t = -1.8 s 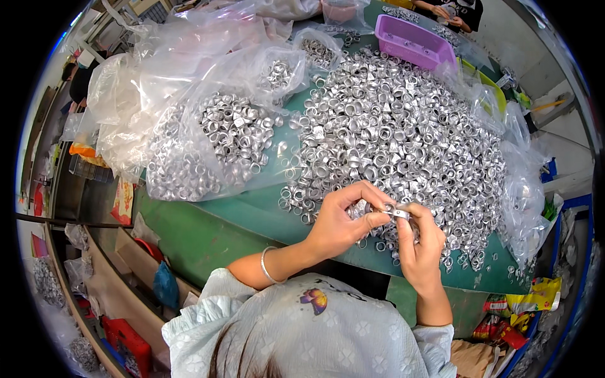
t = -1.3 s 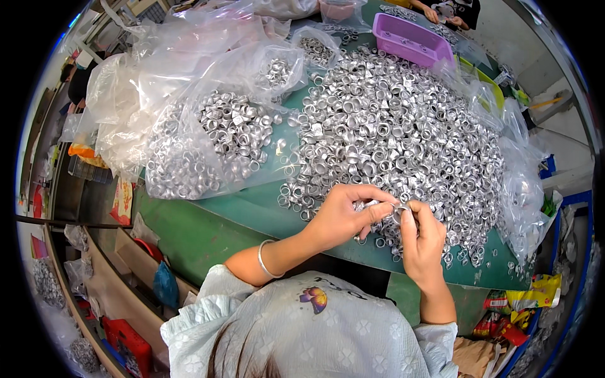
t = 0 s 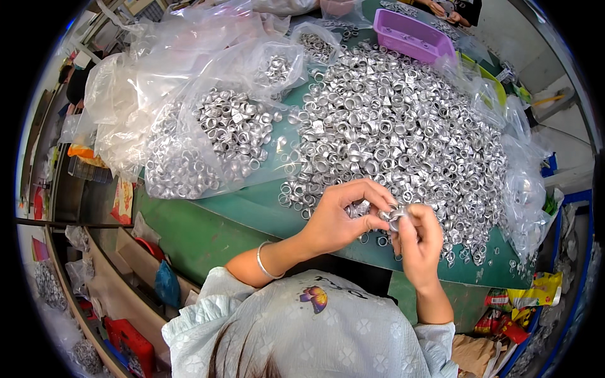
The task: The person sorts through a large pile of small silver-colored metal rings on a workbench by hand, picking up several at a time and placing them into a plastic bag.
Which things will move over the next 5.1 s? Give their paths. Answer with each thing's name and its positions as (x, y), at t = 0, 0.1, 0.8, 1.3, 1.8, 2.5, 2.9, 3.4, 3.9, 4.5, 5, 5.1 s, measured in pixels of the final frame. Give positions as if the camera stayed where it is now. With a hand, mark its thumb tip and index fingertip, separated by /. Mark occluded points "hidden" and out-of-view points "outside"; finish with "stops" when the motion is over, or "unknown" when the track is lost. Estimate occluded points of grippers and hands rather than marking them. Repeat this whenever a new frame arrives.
handful of silver rings: (358, 209) (358, 211) (360, 229) (355, 211) (356, 216) (359, 223) (353, 234) (357, 244) (359, 247) (355, 238) stops
handful of silver rings: (396, 216) (396, 221) (399, 228) (399, 222) (402, 221) (396, 225) (395, 238) (394, 245) stops
left hand: (387, 227)/(384, 212) (385, 233)/(380, 217) (385, 241)/(377, 229) (380, 217)/(386, 209) (385, 230)/(391, 216) (378, 228)/(389, 206) (375, 244)/(387, 223) (379, 254)/(392, 230) (381, 251)/(388, 233) (383, 260)/(377, 242) (384, 248)/(381, 237) (384, 248)/(379, 239)
right hand: (398, 219)/(401, 214) (394, 226)/(401, 218) (400, 233)/(403, 223) (391, 230)/(407, 204) (395, 225)/(396, 207) (385, 237)/(396, 212) (383, 246)/(399, 225) (393, 240)/(397, 231) (392, 247)/(397, 237) (393, 246)/(395, 239) (394, 243)/(397, 233) (394, 244)/(395, 233)

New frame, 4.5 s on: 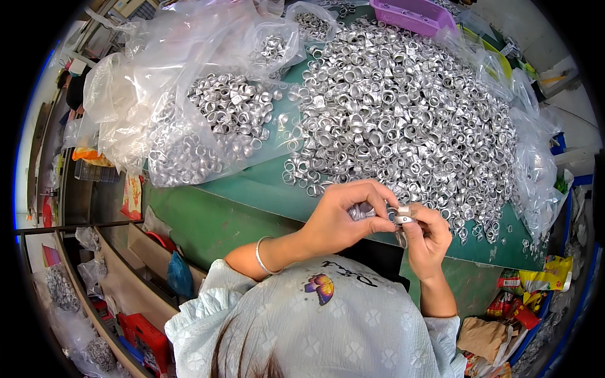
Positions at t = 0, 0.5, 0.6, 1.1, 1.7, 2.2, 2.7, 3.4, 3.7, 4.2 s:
handful of silver rings: (360, 212) (361, 213) (361, 210) (361, 203) (360, 218) (359, 225) (370, 218) (392, 238) (422, 236) (414, 236)
handful of silver rings: (403, 219) (403, 216) (401, 217) (399, 217) (401, 220) (405, 229) (414, 236) (427, 246) (452, 249) (515, 242)
left hand: (391, 234)/(384, 215) (392, 222)/(389, 210) (392, 221)/(386, 212) (388, 212)/(382, 208) (387, 221)/(382, 212) (387, 224)/(388, 219) (395, 216)/(398, 214) (415, 221)/(415, 225) (440, 222)/(441, 220) (431, 222)/(433, 220)
right hand: (402, 219)/(403, 212) (403, 216)/(405, 205) (402, 217)/(404, 206) (403, 209)/(397, 203) (403, 214)/(400, 203) (410, 207)/(391, 203) (417, 217)/(406, 216) (426, 234)/(427, 227) (462, 230)/(457, 227) (522, 236)/(518, 238)

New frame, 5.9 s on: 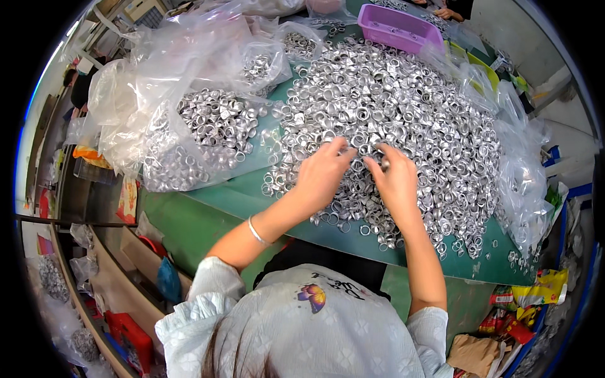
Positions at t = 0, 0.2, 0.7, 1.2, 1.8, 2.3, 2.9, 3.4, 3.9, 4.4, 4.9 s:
handful of silver rings: hidden hidden hidden hidden hidden (394, 127) (390, 123) (376, 155) (408, 164) (401, 104) hidden
handful of silver rings: hidden hidden hidden hidden hidden hidden (320, 118) (344, 161) (318, 138) (311, 117) (305, 100)
left hand: (342, 164)/(350, 151) (347, 163)/(355, 149) (337, 174)/(347, 180) (320, 163)/(344, 165) (179, 110)/(171, 108) (328, 145)/(340, 127) (323, 121)/(325, 112) (362, 166)/(362, 159) (331, 136)/(327, 130) (328, 114)/(335, 105) (316, 105)/(321, 92)
right hand: (370, 164)/(380, 154) (372, 150)/(382, 146) (384, 162)/(386, 152) (317, 215)/(324, 175) (343, 150)/(346, 133) (398, 126)/(395, 110) (398, 108)/(381, 114) (365, 158)/(364, 147) (408, 144)/(400, 147) (400, 99)/(398, 102) (375, 94)/(376, 90)

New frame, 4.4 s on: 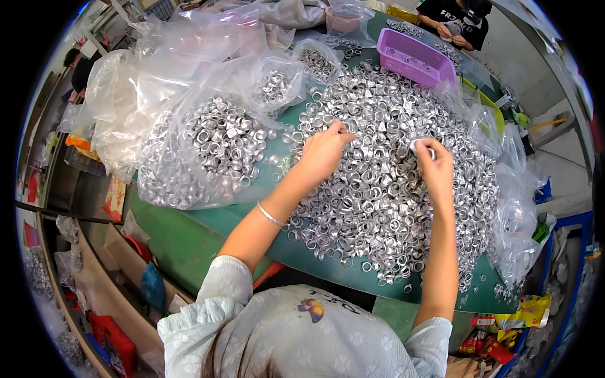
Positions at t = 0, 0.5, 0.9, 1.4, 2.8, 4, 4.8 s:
handful of silver rings: (419, 148) hidden hidden hidden (377, 153) (354, 164) hidden
handful of silver rings: (326, 148) (321, 127) (311, 135) hidden (337, 160) (322, 175) hidden
left hand: (343, 146)/(352, 138) (331, 134)/(338, 120) (322, 119)/(331, 120) (340, 125)/(342, 107) (331, 138)/(354, 133) (314, 150)/(316, 147) (344, 149)/(358, 135)
right hand: (419, 143)/(416, 145) (391, 130)/(393, 125) (403, 131)/(403, 128) (396, 121)/(397, 125) (378, 138)/(368, 139) (357, 140)/(353, 139) (380, 150)/(383, 145)

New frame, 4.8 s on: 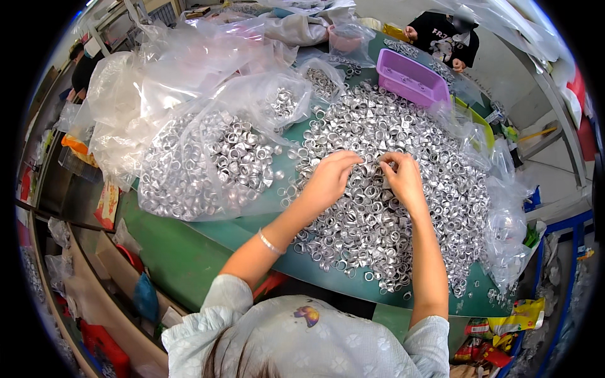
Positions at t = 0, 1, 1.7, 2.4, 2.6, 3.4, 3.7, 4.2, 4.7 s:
handful of silver rings: hidden hidden (326, 169) (306, 169) (309, 164) (323, 146) (330, 153) (342, 167) (369, 178)
handful of silver rings: hidden hidden hidden (380, 156) (386, 163) (407, 154) (433, 159) (445, 169) hidden
left hand: (346, 166)/(359, 152) (334, 192)/(343, 181) (321, 175)/(326, 163) (305, 155)/(312, 151) (334, 167)/(332, 157) (338, 146)/(333, 150) (340, 163)/(341, 157) (343, 164)/(352, 157) (382, 160)/(391, 163)
right hand: (378, 166)/(380, 161) (380, 183)/(391, 184) (335, 158)/(342, 152) (379, 140)/(374, 141) (383, 146)/(376, 137) (411, 145)/(405, 136) (442, 148)/(436, 136) (432, 167)/(435, 162) (413, 157)/(417, 153)

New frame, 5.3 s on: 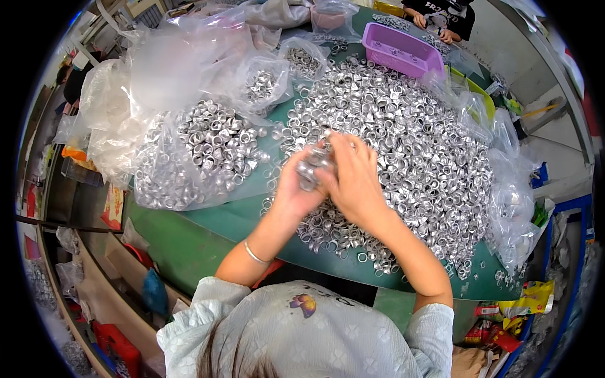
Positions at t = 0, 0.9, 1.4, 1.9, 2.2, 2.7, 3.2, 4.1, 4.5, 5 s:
handful of silver rings: hidden (438, 133) (390, 174) (356, 208) (413, 261) (433, 265) (447, 268) (390, 260) (433, 251) (435, 252)
left hand: (306, 145)/(319, 145) (301, 153)/(306, 140) (311, 146)/(313, 134) (352, 214)/(358, 193) (362, 221)/(374, 204) (423, 299)/(446, 286) outside (358, 258)/(370, 245) (293, 219)/(292, 204) (293, 219)/(287, 199)
right hand: (322, 170)/(331, 140) (431, 129)/(437, 132) (394, 178)/(383, 159) (366, 198)/(351, 193) (417, 245)/(411, 242) (458, 261)/(454, 261) (441, 261)/(448, 258) (395, 250)/(388, 247) (427, 239)/(431, 232) (431, 244)/(432, 240)

